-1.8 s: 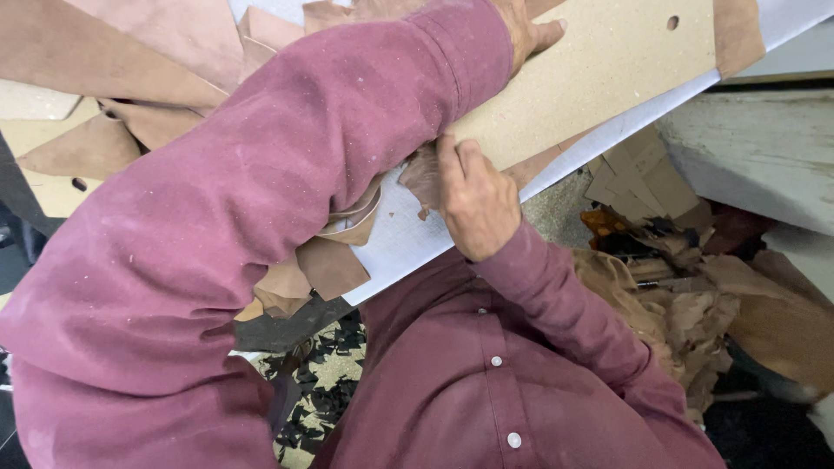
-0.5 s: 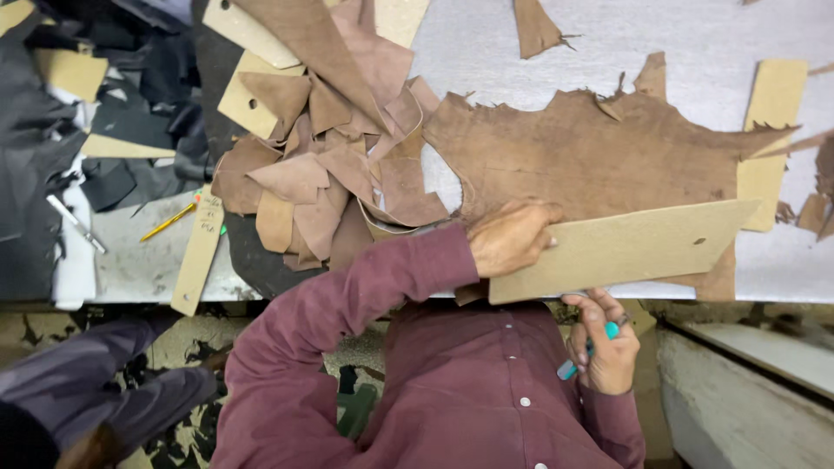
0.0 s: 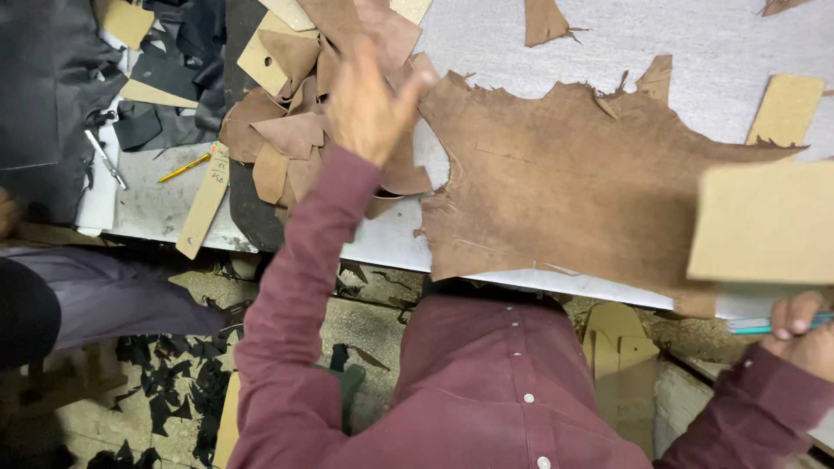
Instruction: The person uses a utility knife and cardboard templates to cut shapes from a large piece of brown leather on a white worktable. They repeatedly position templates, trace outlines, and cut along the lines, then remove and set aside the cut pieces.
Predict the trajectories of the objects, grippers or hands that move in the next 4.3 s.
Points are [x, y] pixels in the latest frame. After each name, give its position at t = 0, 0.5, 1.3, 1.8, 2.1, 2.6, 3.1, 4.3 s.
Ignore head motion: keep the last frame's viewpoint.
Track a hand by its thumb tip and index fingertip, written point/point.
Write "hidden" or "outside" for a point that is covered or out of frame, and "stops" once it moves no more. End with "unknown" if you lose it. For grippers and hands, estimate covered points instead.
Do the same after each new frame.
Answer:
large rectangular cardboard template: [775, 224] outside stops
rectangular pinkish-brown leather panel: hidden [314, 24] [502, 296] [556, 229] [556, 231] [571, 233] [583, 271] [535, 186]
rectangular brown leather panel: [560, 228] [560, 228] [560, 228] hidden hidden hidden [579, 246] [534, 192]
left hand: [429, 84]/[379, 58] [268, 3]/outside [429, 278]/[454, 253] [472, 199]/[484, 151] [474, 199]/[482, 157] [480, 207]/[482, 180] [479, 258]/[485, 250] [491, 153]/[498, 101]
right hand: outside/[808, 273] [671, 326]/[694, 321] [590, 330]/[594, 314] [655, 239]/[685, 239] [653, 232]/[674, 239] [636, 254]/[691, 264] [640, 258]/[690, 254] [615, 237]/[629, 218]

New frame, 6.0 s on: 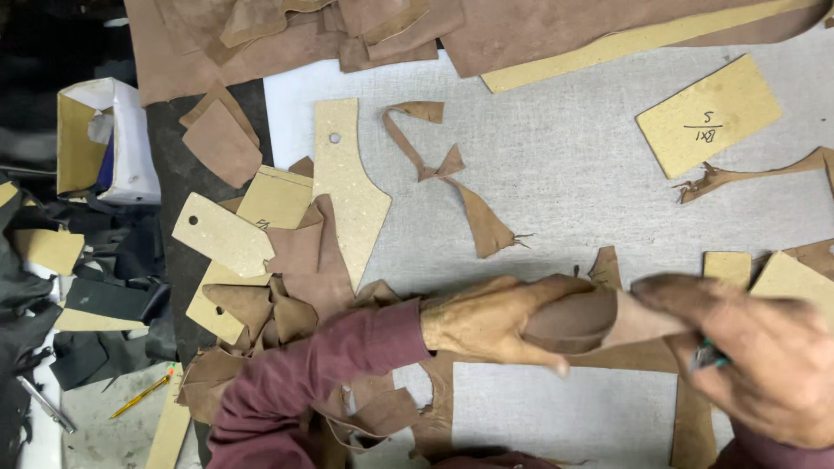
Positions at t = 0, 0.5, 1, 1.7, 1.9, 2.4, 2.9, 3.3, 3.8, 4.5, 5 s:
large rectangular cardboard template: [798, 280] [798, 280] [798, 280] [798, 280] [798, 280] [798, 280] [798, 280] [798, 280] [833, 334] outside outside
large ragged brown leather piece: [586, 358] [586, 358] [586, 358] [586, 358] [586, 358] [564, 328] [540, 342] [542, 342] [531, 335] [521, 325] [532, 315]
rectangular pinkish-brown leather panel: [612, 319] [417, 152] [363, 18] hidden hidden hidden hidden hidden hidden hidden hidden
rectangular brown leather panel: [584, 322] [413, 146] [363, 18] hidden hidden hidden hidden hidden hidden hidden hidden
narrow cardboard strip template: [726, 271] [726, 271] [726, 271] [726, 271] [726, 271] [726, 271] [726, 271] [726, 271] [726, 271] [726, 325] [708, 313]
small brown leather scrap: [605, 266] [605, 266] [605, 266] [605, 266] [605, 266] [605, 266] [605, 266] [605, 266] [605, 266] [605, 266] [601, 284]
left hand: [553, 367]/[572, 280] [394, 135]/[392, 85] outside [434, 401]/[429, 376] [418, 334]/[399, 310] [403, 312]/[382, 303] [384, 348]/[357, 322] [477, 418]/[447, 356] [683, 428]/[649, 322] [602, 365]/[603, 330] [570, 263]/[566, 243]
right hand: [673, 316]/[657, 279] [562, 300]/[569, 289] [554, 317]/[568, 302] [700, 362]/[730, 356] [684, 342]/[708, 347] [673, 329]/[685, 337] [647, 349]/[677, 353] [666, 347]/[689, 357] [742, 371]/[770, 355] [686, 371]/[734, 340] [706, 380]/[751, 359]

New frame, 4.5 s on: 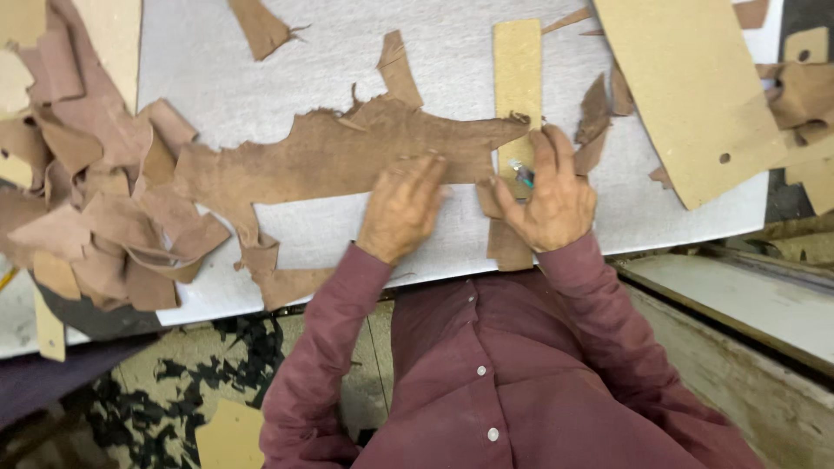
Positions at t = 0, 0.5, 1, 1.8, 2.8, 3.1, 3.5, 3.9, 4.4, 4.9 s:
large ragged brown leather piece: [352, 154] [372, 147] [310, 147] [362, 153] stops
narrow cardboard strip template: [519, 104] [515, 103] [515, 101] [554, 67] stops
small brown leather scrap: [397, 68] [406, 85] outside stops
short cardboard template marked BX1 S: outside outside outside outside [679, 404] [764, 454] [764, 454] hidden hidden hidden
left hand: [442, 188]/[439, 151] [400, 82]/[392, 59] [446, 123]/[402, 33] outside [459, 332]/[473, 301] [441, 332]/[438, 319] [454, 301]/[437, 302] [469, 304]/[453, 307] [450, 317]/[436, 322] [432, 320]/[417, 325]
right hand: [506, 174]/[543, 129] [535, 186]/[570, 154] [541, 184]/[574, 156] [584, 239]/[612, 196] [576, 343]/[572, 342] [513, 347]/[512, 348] [540, 365]/[526, 365] [567, 354]/[553, 361] [550, 353]/[538, 365] [529, 353]/[521, 361]

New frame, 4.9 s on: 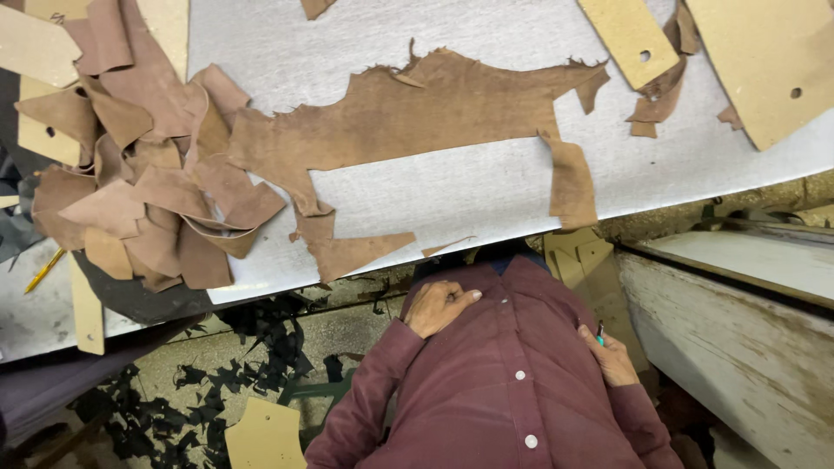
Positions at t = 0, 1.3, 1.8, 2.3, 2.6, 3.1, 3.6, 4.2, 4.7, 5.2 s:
narrow cardboard strip template: [625, 33] [625, 33] [625, 33] [625, 33] [625, 33] [625, 33] [625, 33] [625, 33] [610, 10] [635, 10]
small rounded cardboard template: outside outside outside [755, 120] [704, 133] [691, 132] [696, 129] stops
left hand: [478, 295]/[460, 303] [457, 337]/[445, 337] [484, 356]/[466, 376] [446, 376]/[440, 378] [408, 352]/[411, 333] [488, 248]/[479, 225] [565, 204]/[548, 177] [683, 230]/[674, 198] [608, 282]/[599, 266] [601, 326]/[593, 314]
right hand: [577, 323]/[568, 333] [806, 189]/[821, 180] outside unknown

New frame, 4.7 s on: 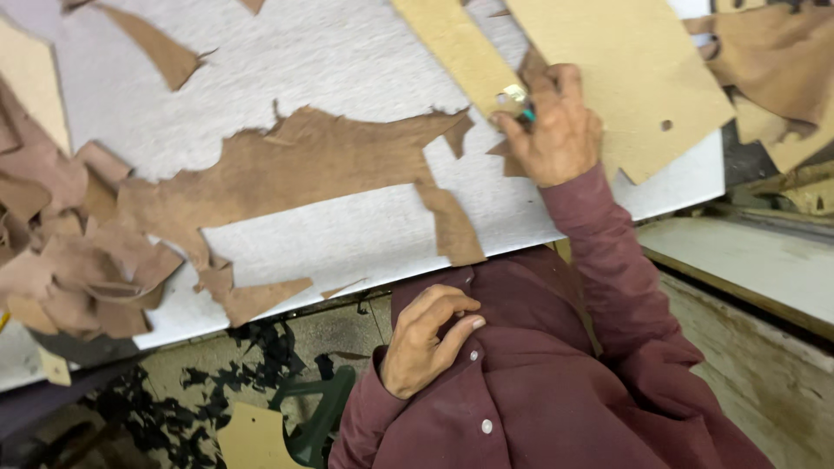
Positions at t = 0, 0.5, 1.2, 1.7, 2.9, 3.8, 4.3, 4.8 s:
narrow cardboard strip template: [463, 52] [473, 60] [495, 76] [492, 73] hidden hidden hidden hidden
long cardboard template with handwritten label: hidden hidden hidden hidden [25, 160] [26, 153] [194, 306] [334, 200]
left hand: [480, 324]/[474, 307] [480, 364]/[487, 345] [508, 382]/[481, 358] [426, 316]/[430, 299] [22, 173]/outside outside [109, 307]/[121, 286] [232, 225]/[231, 186]
right hand: [499, 119]/[532, 77] [550, 94]/[551, 71] [564, 127]/[575, 113] [562, 131]/[572, 119] [368, 226]/[375, 209] [382, 221]/[387, 217] [299, 301]/[307, 274] [422, 209]/[433, 197]

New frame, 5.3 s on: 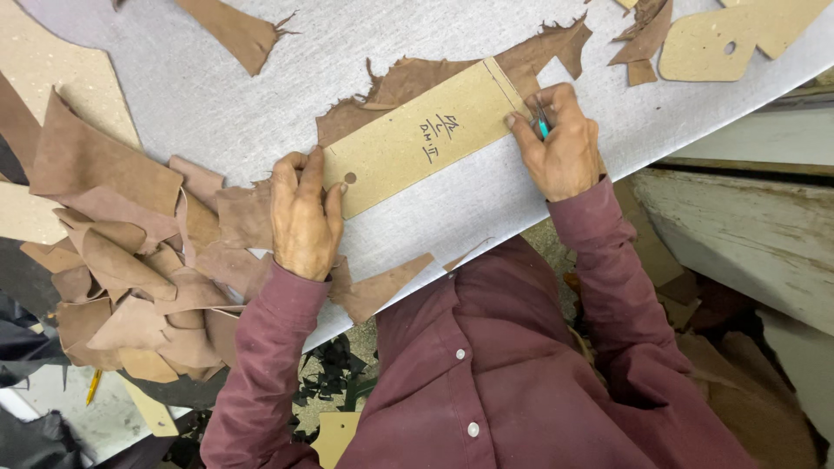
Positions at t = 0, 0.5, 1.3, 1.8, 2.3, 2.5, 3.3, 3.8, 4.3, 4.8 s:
large ragged brown leather piece: [397, 89] [397, 89] [402, 89] [402, 88] [402, 86] [407, 88] [390, 141] [411, 130] [478, 91] [489, 83]
long cardboard template with handwritten label: [424, 139] [416, 136] [414, 137] [417, 134] [408, 133] [406, 134] [425, 34] [221, 58] stops
left hand: [337, 189]/[317, 150] [360, 217]/[334, 168] [347, 214]/[323, 166] [398, 199]/[359, 143] [311, 177]/[293, 158] [308, 171]/[290, 166] [354, 234]/[321, 195] [347, 267]/[306, 223] [365, 257]/[339, 218] [393, 252]/[374, 246]
right hand: [514, 118]/[535, 103] [528, 129]/[527, 94] [577, 135]/[556, 125] [527, 73]/[535, 59] [470, 138]/[448, 121] [436, 154]/[404, 132] outside [526, 57]/[543, 36] [637, 24]/[638, 26] [481, 152]/[462, 117]

